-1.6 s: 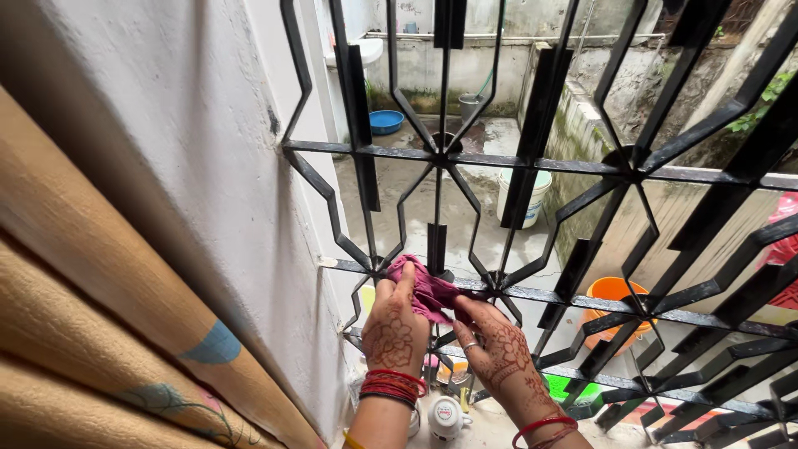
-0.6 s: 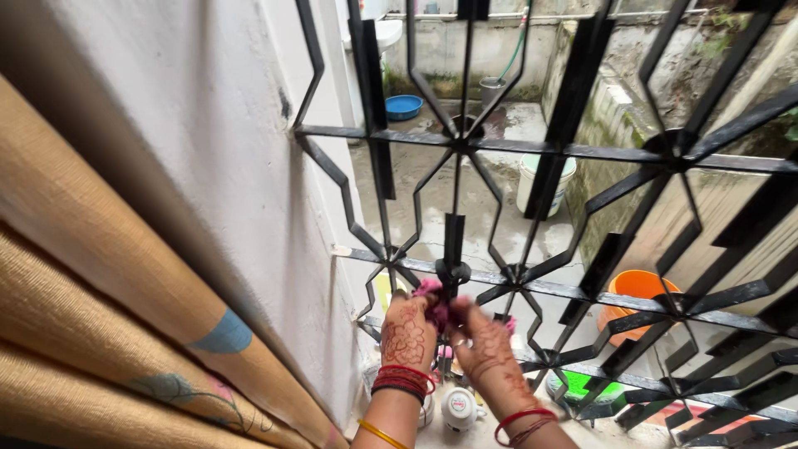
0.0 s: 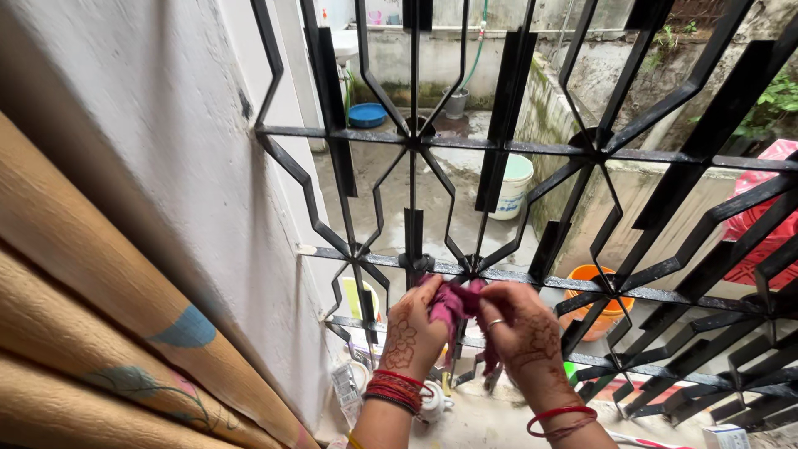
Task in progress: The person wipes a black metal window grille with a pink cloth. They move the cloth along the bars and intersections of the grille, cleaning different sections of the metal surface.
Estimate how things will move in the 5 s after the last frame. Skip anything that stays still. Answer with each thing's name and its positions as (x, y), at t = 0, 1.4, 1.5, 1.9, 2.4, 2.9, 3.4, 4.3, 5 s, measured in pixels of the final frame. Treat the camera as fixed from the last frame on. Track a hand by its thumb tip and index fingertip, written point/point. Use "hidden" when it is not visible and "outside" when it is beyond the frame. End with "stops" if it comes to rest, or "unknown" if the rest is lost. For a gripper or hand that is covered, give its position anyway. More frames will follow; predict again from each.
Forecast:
pink cloth: (456, 304) (516, 295) (515, 296) (504, 329) (569, 304) (528, 330) (584, 317) (573, 342) (604, 324)
left hand: (443, 297)/(440, 274) (513, 318)/(511, 286) (509, 321)/(508, 295) (506, 356)/(496, 326) (566, 320)/(566, 284) (530, 349)/(527, 338) (572, 332)/(569, 313) (577, 369)/(576, 365) (605, 346)/(609, 335)
right hand: (483, 304)/(484, 294) (532, 304)/(535, 289) (531, 308)/(532, 296) (515, 349)/(514, 339) (584, 313)/(589, 296) (538, 348)/(544, 342) (606, 329)/(617, 319) (584, 356)/(590, 337) (612, 343)/(623, 332)

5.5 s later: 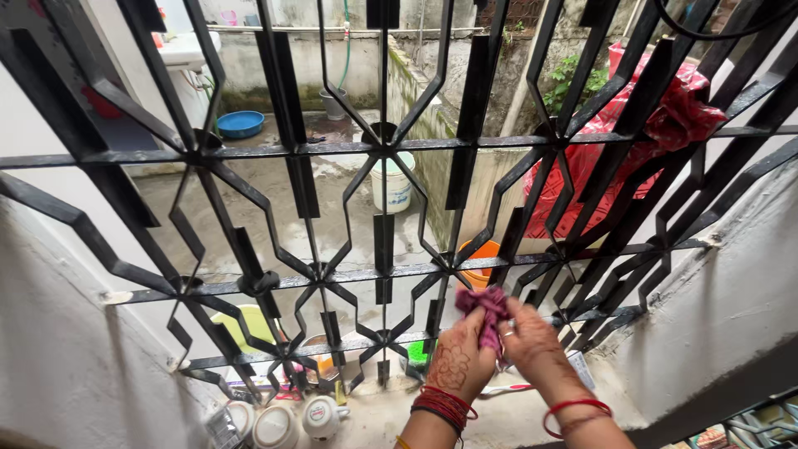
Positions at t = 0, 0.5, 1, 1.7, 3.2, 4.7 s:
pink cloth: (486, 312) (490, 287) (486, 323) (519, 293) (540, 318) (568, 298)
left hand: (488, 334)/(486, 319) (496, 326)/(496, 309) (492, 357)/(495, 342) (520, 332)/(518, 312) (544, 369)/(546, 342) (385, 273)/(377, 245)
right hand: (501, 320)/(503, 307) (504, 309)/(514, 296) (497, 346)/(500, 337) (520, 314)/(535, 317) (549, 331)/(553, 311) (583, 269)/(599, 271)

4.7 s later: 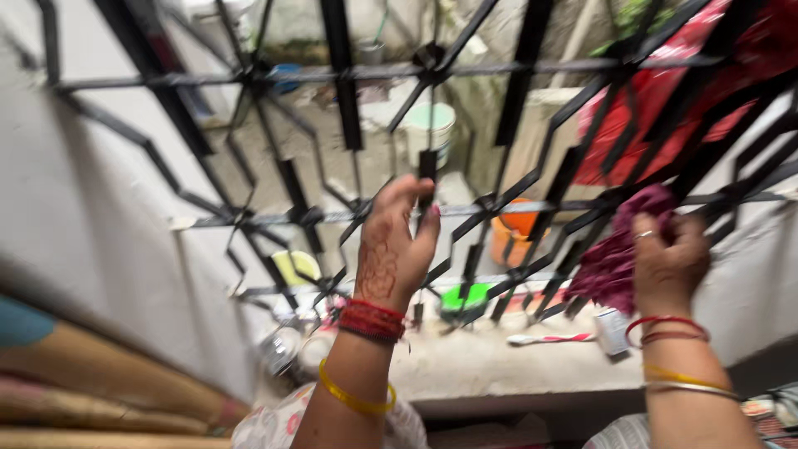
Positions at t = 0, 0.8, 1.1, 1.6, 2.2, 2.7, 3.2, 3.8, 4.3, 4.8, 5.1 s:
pink cloth: (620, 251) (529, 256) (503, 281) (535, 252) (499, 275) (481, 245) (471, 271) (430, 266) (399, 252) (382, 271) (352, 262)
left hand: (432, 212)/(424, 185) (441, 242)/(385, 179) (463, 238)/(385, 192) (457, 238)/(378, 190) (451, 246)/(393, 176) (444, 250)/(384, 175) (446, 251)/(384, 181) (412, 256)/(384, 185) (374, 248)/(358, 206) (376, 251)/(365, 211) (334, 226)/(336, 205)
right hand: (641, 220)/(659, 224) (532, 237)/(538, 224) (526, 241)/(529, 208) (549, 231)/(560, 198) (517, 235)/(521, 216) (497, 206)/(505, 182) (480, 242)/(483, 216) (436, 240)/(433, 212) (401, 231)/(402, 204) (390, 239)/(381, 217) (391, 230)/(375, 219)

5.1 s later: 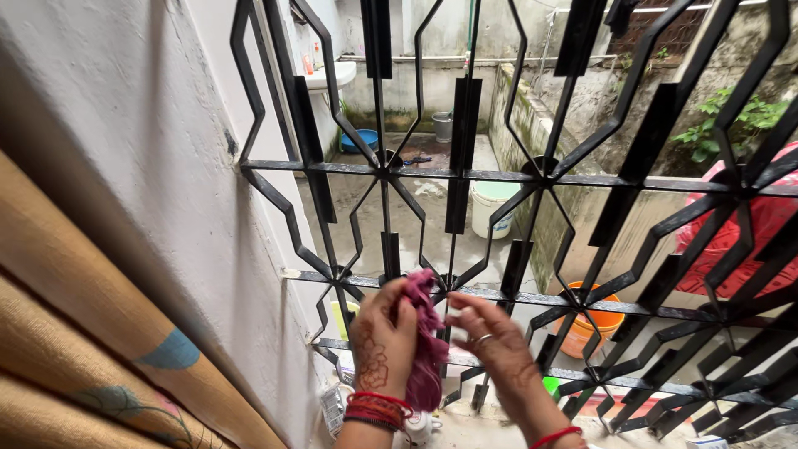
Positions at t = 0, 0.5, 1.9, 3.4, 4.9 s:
pink cloth: (424, 340) (416, 308) (358, 333) (365, 275) (358, 312)
left hand: (410, 302)/(413, 282) (430, 308)/(423, 291) (330, 307)/(326, 286) (378, 287)/(364, 269) (333, 273)/(334, 246)
right hand: (466, 313)/(449, 299) (477, 318)/(479, 298) (515, 305)/(513, 293) (522, 305)/(522, 288) (516, 310)/(517, 292)

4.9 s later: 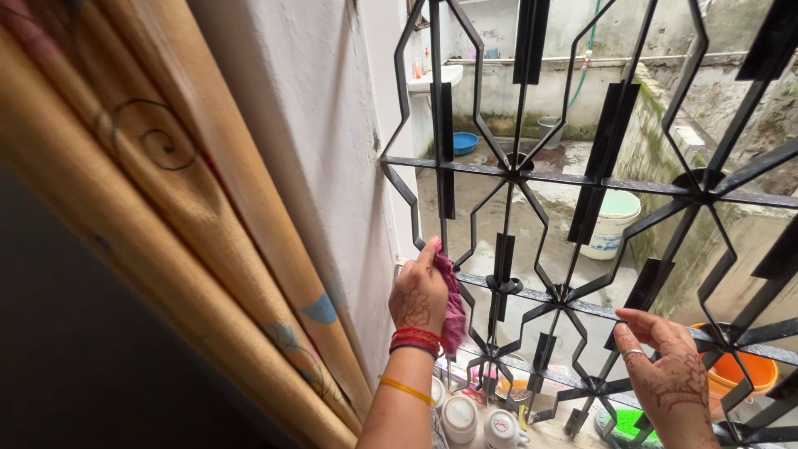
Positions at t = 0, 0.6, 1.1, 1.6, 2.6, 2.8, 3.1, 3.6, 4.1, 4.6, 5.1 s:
pink cloth: (451, 302) (460, 328) (465, 309) (465, 347) (569, 345) (581, 309) (594, 314) (648, 363) (682, 391) (693, 393) (712, 389)
left hand: (433, 262)/(436, 238) (448, 272)/(443, 257) (449, 269)/(454, 245) (456, 291)/(453, 273) (563, 323)/(565, 296) (583, 317)/(575, 289) (596, 325)/(591, 310) (634, 340)/(635, 309) (670, 342)/(663, 330) (675, 384)/(689, 341) (630, 348)/(618, 308)
right hand: (620, 331)/(623, 312) (617, 340)/(620, 319) (616, 331)/(618, 315) (617, 335)/(621, 316) (620, 331)/(624, 314) (642, 331)/(644, 313) (659, 333)/(660, 321) (693, 340)/(693, 326) (693, 342)/(691, 332) (682, 364)/(694, 335) (730, 356)/(745, 329)

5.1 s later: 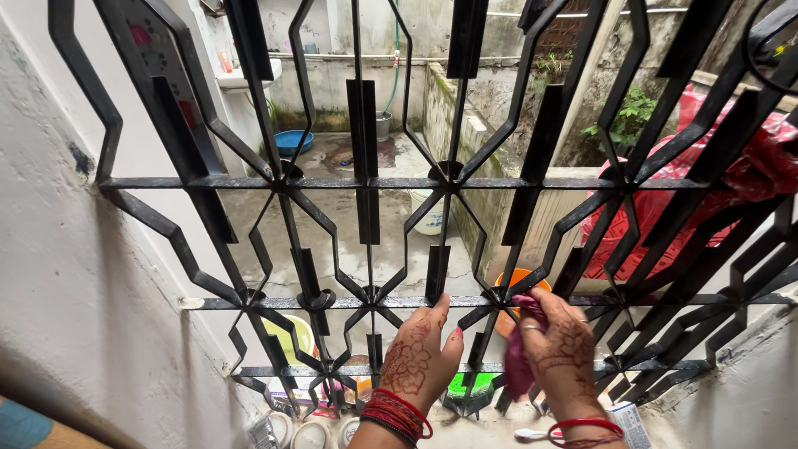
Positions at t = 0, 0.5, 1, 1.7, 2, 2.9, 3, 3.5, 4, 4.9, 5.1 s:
pink cloth: (520, 347) (519, 343) (577, 349) (622, 347) (601, 337) (643, 340) (627, 350) (689, 350) (673, 359) (739, 337) (734, 345)
left hand: (456, 331)/(443, 294) (484, 351)/(463, 290) (480, 328)/(465, 293) (482, 326)/(469, 293) (483, 326)/(470, 296) (498, 337)/(483, 301) (498, 340)/(483, 304) (493, 335)/(473, 302) (504, 337)/(478, 313) (486, 347)/(465, 309) (491, 349)/(469, 308)
right hand: (528, 314)/(534, 288) (522, 320)/(526, 290) (586, 320)/(590, 292) (635, 319)/(648, 303) (625, 297)/(639, 273) (665, 318)/(671, 300) (652, 318)/(657, 302) (726, 320)/(728, 298) (706, 325)/(701, 297) (796, 303)/outside (784, 307)/(784, 289)

